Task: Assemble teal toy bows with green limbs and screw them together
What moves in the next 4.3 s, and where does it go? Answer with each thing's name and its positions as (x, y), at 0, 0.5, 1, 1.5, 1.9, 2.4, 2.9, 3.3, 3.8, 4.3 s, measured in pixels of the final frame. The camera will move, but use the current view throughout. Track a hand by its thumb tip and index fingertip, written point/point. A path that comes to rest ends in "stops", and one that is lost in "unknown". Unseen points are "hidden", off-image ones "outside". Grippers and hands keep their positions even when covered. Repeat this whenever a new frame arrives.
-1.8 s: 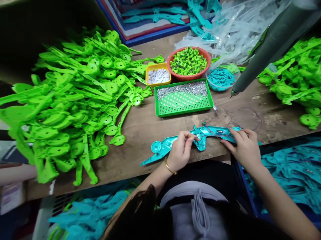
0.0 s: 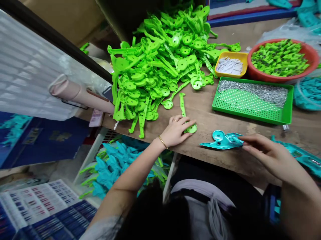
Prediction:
teal toy bow body: (278, 145) (285, 150) (279, 144) (280, 150) (277, 148) stops
green bow limb half: (184, 114) (206, 117) (208, 124) (203, 119) (203, 122) (204, 125) (198, 118) (198, 119) (199, 118) (205, 126)
left hand: (192, 133)/(196, 122) (225, 139)/(226, 128) (221, 150)/(229, 141) (223, 139)/(225, 132) (213, 134)/(213, 128) (197, 122)/(198, 124) (193, 113)/(194, 115) (195, 116)/(196, 118) (193, 120)/(198, 116) (198, 122)/(203, 119)
right hand: (243, 146)/(238, 139) (246, 139)/(243, 139) (245, 137)/(243, 136) (246, 133)/(242, 134) (231, 133)/(227, 132) (215, 129)/(216, 125) (200, 128)/(199, 127) (202, 129)/(201, 127) (206, 129)/(202, 127) (207, 120)/(206, 120)

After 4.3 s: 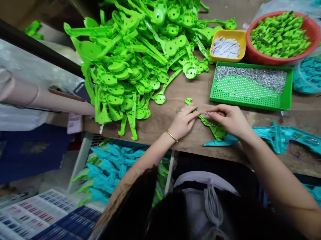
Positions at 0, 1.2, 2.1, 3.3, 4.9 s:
left hand: (196, 117)/(202, 113) (198, 113)/(200, 115) (195, 112)/(196, 114) (200, 114)/(197, 114) (199, 127)/(205, 124)
right hand: (207, 114)/(205, 114) (205, 124)/(204, 124) (202, 124)/(201, 124) (208, 122)/(208, 123) (211, 133)/(209, 133)

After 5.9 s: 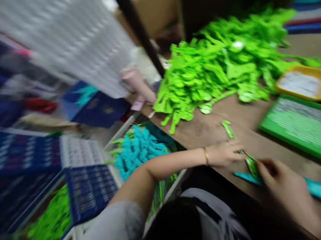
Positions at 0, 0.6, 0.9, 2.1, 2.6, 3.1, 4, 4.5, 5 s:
teal toy bow body: (313, 187) (313, 187) (313, 187) outside outside outside outside stops
green bow limb half: (240, 149) (240, 146) (241, 148) (239, 144) (240, 144) (242, 144) (250, 144) (250, 144) (239, 142)
left hand: (237, 159)/(245, 159) (240, 157)/(249, 158) (240, 157)/(249, 158) (280, 193)/(284, 175) (279, 193)/(282, 175) (281, 194)/(283, 176) (233, 153)/(242, 141) (225, 148)/(229, 145) (225, 122)/(230, 120)

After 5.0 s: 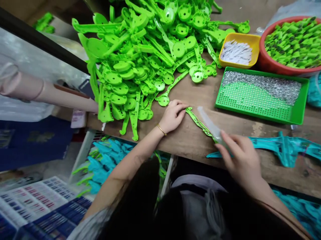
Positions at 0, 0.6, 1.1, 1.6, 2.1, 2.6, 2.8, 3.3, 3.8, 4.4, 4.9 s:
green bow limb half: (202, 126) (202, 125) (203, 128) (208, 134) (208, 134) (208, 134) (208, 134) (205, 131) (205, 133) (208, 133) (201, 132)
translucent plastic blade insert: (210, 123) (198, 131) (202, 133) (203, 138) stops
green bow limb cover: hidden hidden hidden hidden (182, 46) (203, 126) (198, 128) (206, 129) (207, 131) (208, 132) (203, 130)
left hand: (185, 111)/(189, 106) (190, 115)/(189, 109) (189, 115)/(187, 110) (179, 55)/(183, 47) (192, 63)/(192, 40) (192, 122)/(186, 99) (192, 118)/(183, 106) (184, 113)/(184, 104) (189, 114)/(190, 106) (192, 115)/(192, 108) (209, 132)/(198, 124)
right hand: (222, 146)/(224, 134) (207, 145)/(208, 134) (216, 147)/(221, 137) (225, 153)/(231, 138) (226, 151)/(228, 134) (223, 145)/(221, 129) (210, 148)/(216, 131) (220, 150)/(222, 137) (221, 149)/(221, 137) (218, 152)/(220, 139) (213, 146)/(218, 140)

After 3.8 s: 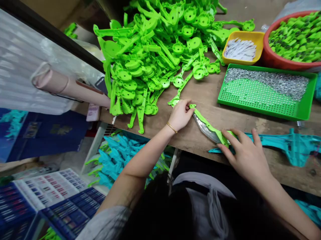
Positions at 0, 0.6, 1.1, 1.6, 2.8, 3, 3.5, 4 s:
teal toy bow body: (297, 147) (297, 147) (297, 147) (297, 147) (297, 147) (297, 147) (297, 147) (261, 140)
green bow limb half: (207, 128) (208, 129) (204, 125) (200, 120) (204, 124) (205, 120) (210, 120) (197, 121)
translucent plastic blade insert: (205, 131) (205, 134) (205, 131) (203, 126) (205, 126) (207, 125) (210, 123) (197, 123)
green bow limb cover: (209, 126) (203, 129) (208, 120) (205, 113) (210, 117) (212, 115) (217, 119) (199, 120)
left hand: (192, 109)/(193, 102) (195, 111)/(195, 104) (210, 125)/(200, 118) (203, 117)/(195, 115) (216, 136)/(211, 129) (217, 133)/(213, 127) (239, 150)/(226, 145) (202, 137)/(200, 135)
right hand: (221, 143)/(222, 132) (219, 147)/(221, 134) (214, 140)/(220, 135) (208, 133)/(214, 138) (218, 140)/(218, 138) (222, 138)/(221, 139) (221, 116)/(220, 118) outside

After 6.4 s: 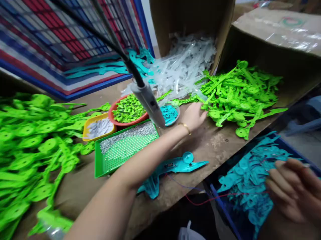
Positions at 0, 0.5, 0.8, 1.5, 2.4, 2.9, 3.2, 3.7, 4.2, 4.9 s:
green bow limb half: hidden hidden hidden (235, 108) (206, 143) (196, 147) (194, 152) (189, 161) (189, 161) (199, 143)
left hand: (205, 113)/(205, 106) (229, 105)/(227, 98) (220, 92)/(220, 93) (236, 103)/(233, 105) (194, 164)/(193, 149) (186, 171)/(184, 154) (189, 175)/(183, 160) (182, 170)/(183, 161) (198, 165)/(197, 166) (200, 148)/(200, 150)
right hand: (304, 171)/(288, 169) (254, 167)/(244, 157) (244, 162)/(231, 156) (234, 163)/(221, 159) (220, 162)/(212, 157) (201, 167)/(196, 164) (202, 175)/(197, 171) (206, 195)/(196, 188) (200, 166)/(199, 162) (202, 140)/(203, 140)

